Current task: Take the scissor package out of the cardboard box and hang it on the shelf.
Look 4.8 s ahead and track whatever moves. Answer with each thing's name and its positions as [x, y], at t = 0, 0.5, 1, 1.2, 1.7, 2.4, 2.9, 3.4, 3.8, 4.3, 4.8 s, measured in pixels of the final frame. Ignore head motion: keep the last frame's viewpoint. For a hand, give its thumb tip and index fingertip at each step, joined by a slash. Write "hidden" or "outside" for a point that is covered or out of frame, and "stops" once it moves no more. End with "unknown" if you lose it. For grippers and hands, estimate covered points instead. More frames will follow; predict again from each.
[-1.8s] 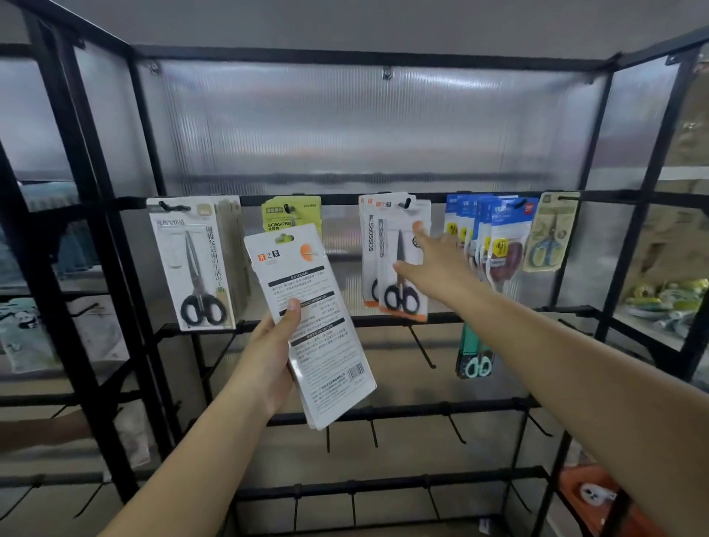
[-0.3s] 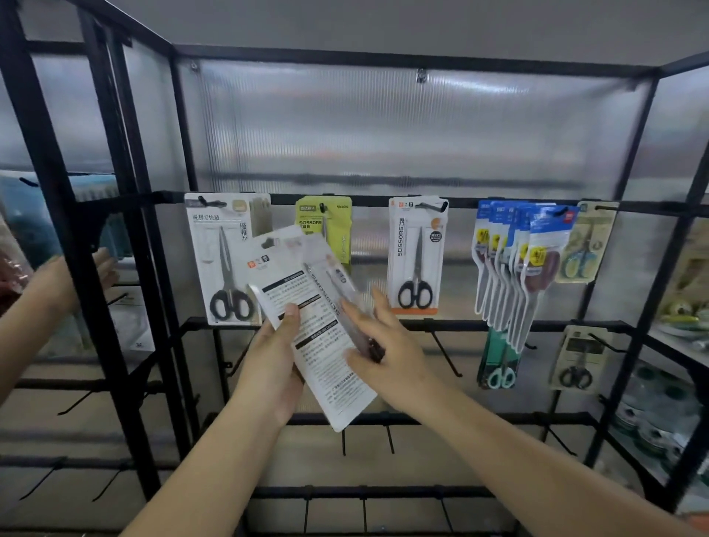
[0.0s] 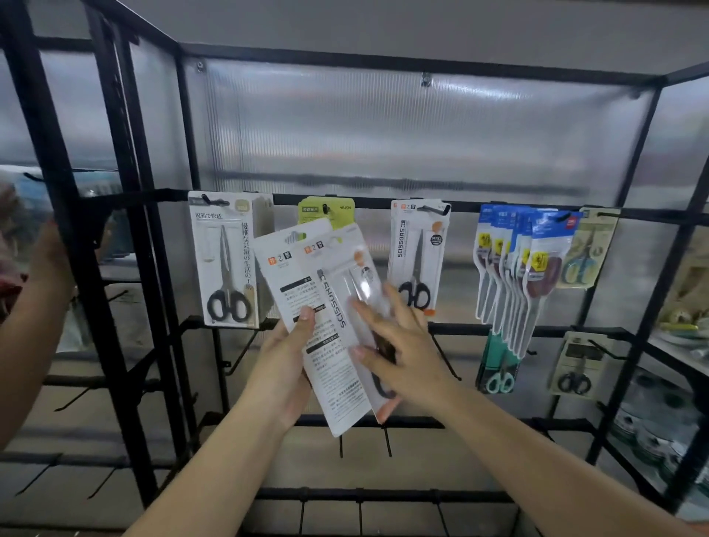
white and orange scissors pack: [361, 318] [434, 271] [449, 290] [446, 282] [419, 259] hidden hidden hidden hidden hidden hidden
white and orange scissors pack: [312, 330] [341, 323] [332, 323] [330, 319] [316, 317] [410, 277] [453, 284] [439, 285] [416, 283] stops
left hand: [312, 305]/[331, 294] [334, 300]/[348, 287] [325, 299]/[339, 289] [323, 294]/[337, 284] [314, 293]/[329, 282] [385, 303]/[378, 263] [384, 320]/[380, 285] [383, 309]/[379, 276] [406, 369]/[400, 335] outside outside
right hand: [343, 347]/[348, 297] [416, 294]/[463, 241] [428, 295]/[478, 251] [424, 285]/[470, 246] [348, 326]/[338, 310] [429, 302]/[444, 233] [473, 283]/[482, 233] [457, 280]/[460, 235] [463, 358]/[452, 343] outside outside

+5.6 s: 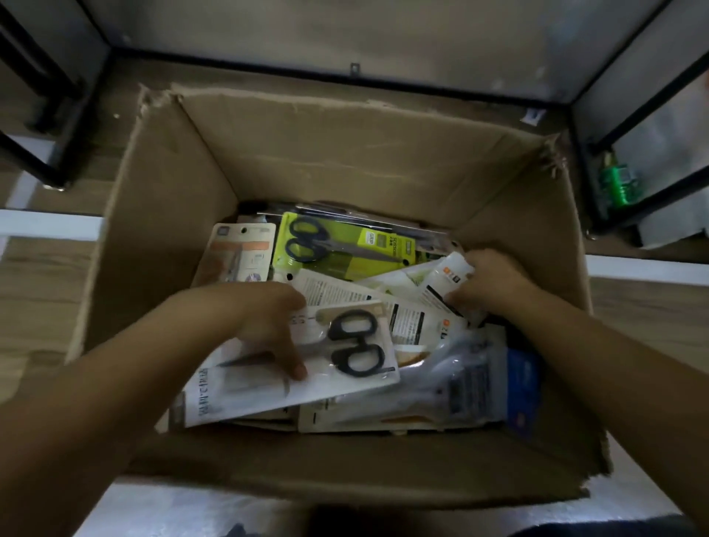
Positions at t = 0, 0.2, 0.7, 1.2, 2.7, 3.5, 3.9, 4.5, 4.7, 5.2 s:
white and orange scissors pack: [432, 288] [430, 284] [584, 211] hidden hidden hidden hidden hidden hidden hidden
white and beige scissors pack: [294, 363] [288, 366] [293, 288] hidden hidden hidden hidden hidden hidden hidden
left hand: [312, 371]/[306, 306] [296, 374]/[301, 310] [283, 361]/[230, 277] unknown
right hand: [446, 298]/[452, 268] [440, 287]/[442, 265] [639, 194]/[612, 199] unknown

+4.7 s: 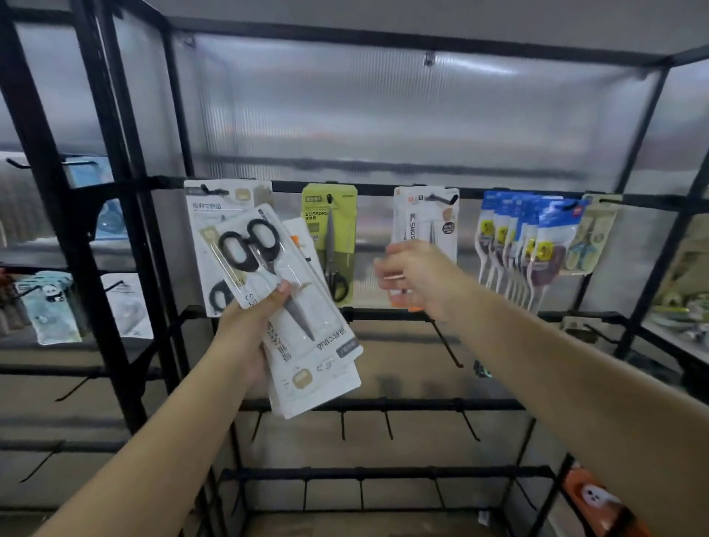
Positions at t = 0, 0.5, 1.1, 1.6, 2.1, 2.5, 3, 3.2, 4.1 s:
white and beige scissors pack: [281, 293] [327, 300] [393, 310] [408, 302] [400, 363] [387, 298] [408, 301] [364, 310] [222, 263]
white and orange scissors pack: [321, 393] [344, 380] [316, 376] [317, 370] [315, 403] [348, 369] [290, 355] [241, 353] [161, 322]
white and orange scissors pack: hidden hidden [282, 292] [277, 300] [294, 299] [274, 287] [217, 295] [159, 295] [61, 265]
left hand: [291, 284]/[293, 279] [335, 311]/[338, 290] [311, 328]/[323, 313] [308, 331]/[322, 322] [325, 343]/[334, 331] [331, 319]/[333, 303] [279, 326]/[280, 311] [229, 322]/[227, 309] [144, 287]/[142, 275]
right hand: [372, 262]/[377, 253] [373, 304]/[373, 298] [445, 310]/[438, 296] [464, 318]/[450, 300] [454, 337]/[442, 327] [408, 326]/[463, 275] [426, 311]/[470, 248] [383, 323]/[405, 240] [232, 248]/[237, 190]

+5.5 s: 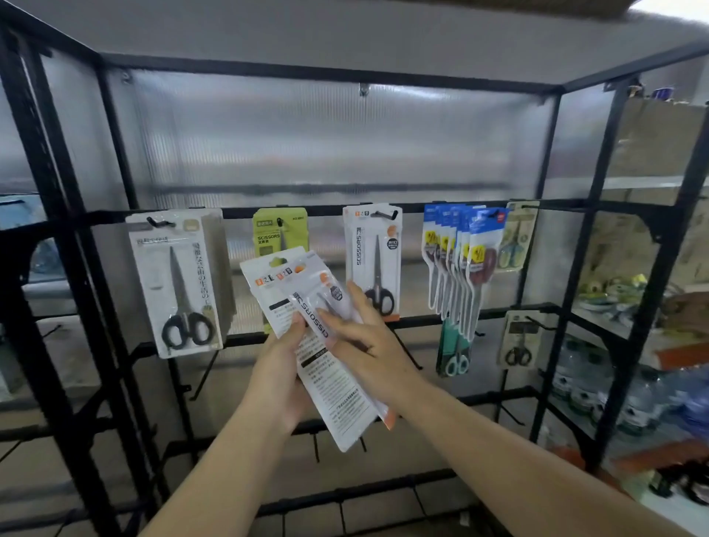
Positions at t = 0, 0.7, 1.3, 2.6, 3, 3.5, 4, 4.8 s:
white and orange scissors pack: [341, 327] [401, 306] [411, 288] [443, 241] hidden hidden hidden hidden
white and orange scissors pack: [314, 360] [334, 334] [324, 334] [419, 295] [411, 272] [400, 288] [409, 290] [397, 268]
left hand: [307, 310]/[328, 295] [332, 301]/[343, 290] [320, 300]/[330, 295] [413, 257]/[417, 265] [409, 282]/[402, 256] [398, 276]/[400, 270] [400, 282]/[399, 271] [402, 380]/[395, 367]
right hand: [322, 337]/[308, 309] [393, 291]/[419, 241] [397, 266]/[424, 231] [431, 309]/[420, 307] [425, 279]/[439, 201] [423, 276]/[413, 217] [430, 273]/[424, 227] [445, 370]/[430, 367]

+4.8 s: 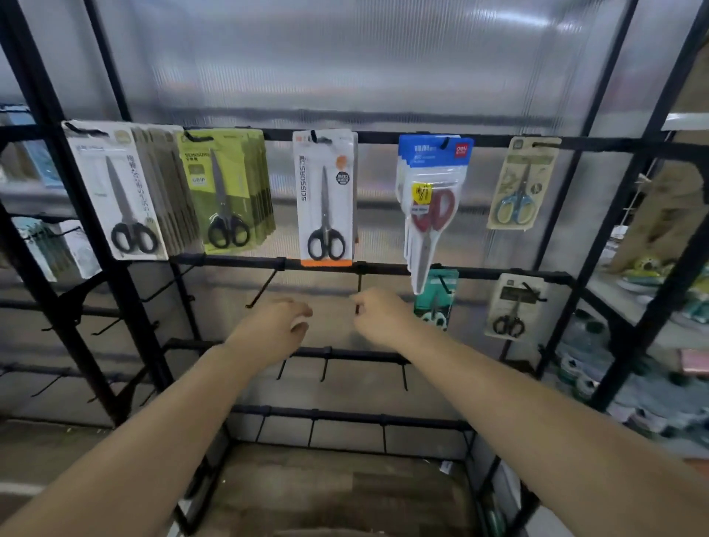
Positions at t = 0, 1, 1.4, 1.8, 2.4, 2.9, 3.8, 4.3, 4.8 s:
white and beige scissors pack: hidden outside outside outside outside outside [432, 322] [446, 282] [274, 234]
blue-topped scissors pouch: hidden hidden hidden hidden hidden outside [355, 241] [326, 197] [162, 154]
pale blue scissors pouch: hidden hidden hidden hidden outside outside [276, 242] [242, 216] [63, 187]
white and orange scissors pack: hidden outside outside outside outside outside [287, 392] [303, 345] [141, 302]
left hand: [306, 315]/[312, 303] outside outside outside outside outside [293, 323]/[295, 311] [279, 297]/[284, 291] [127, 266]/[130, 263]
right hand: [357, 315]/[351, 310] outside outside outside outside outside [421, 325]/[426, 307] [433, 281]/[440, 267] [280, 238]/[288, 224]

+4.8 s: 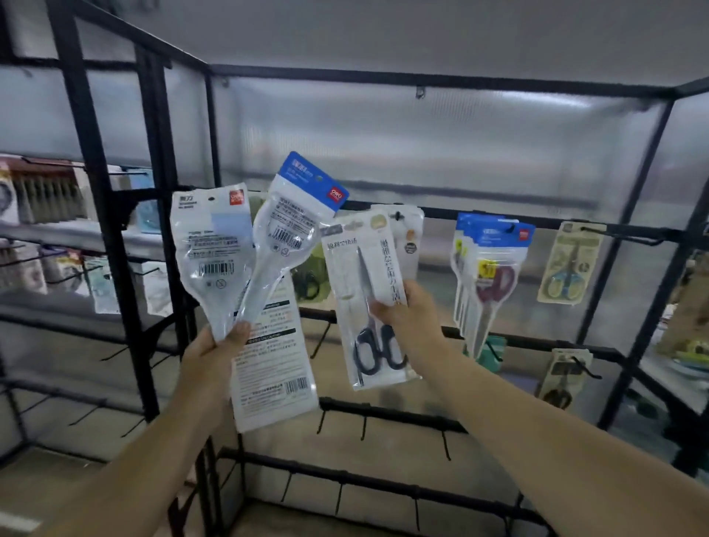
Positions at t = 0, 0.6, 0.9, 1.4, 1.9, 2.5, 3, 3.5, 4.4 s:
white and beige scissors pack: [370, 301] [237, 262] [224, 261] [225, 256] hidden hidden [220, 251] stops
blue-topped scissors pouch: [288, 230] [130, 161] [133, 163] [137, 177] [207, 200] [260, 187] [210, 245] [289, 287] [516, 282]
pale blue scissors pouch: [215, 252] [52, 188] [58, 188] [66, 199] [139, 210] [148, 192] [152, 204] [251, 225] [392, 249]
white and orange scissors pack: [271, 354] [117, 275] [112, 269] [109, 280] [131, 294] [165, 264] [169, 298] [247, 333] [436, 327]
left hand: [247, 319]/[251, 316] [104, 245]/[112, 244] [105, 244]/[112, 245] [106, 255]/[118, 251] [148, 272]/[162, 270] [171, 249]/[181, 245] [182, 265]/[188, 256] [265, 291]/[275, 284] [413, 317]/[419, 310]
right hand: [370, 304]/[375, 291] [217, 260]/[232, 240] [204, 248]/[229, 210] [221, 265]/[232, 234] [204, 214]/[208, 220] [261, 188]/[259, 186] [193, 259]/[204, 241] [281, 292]/[304, 241] [501, 269]/[537, 220]

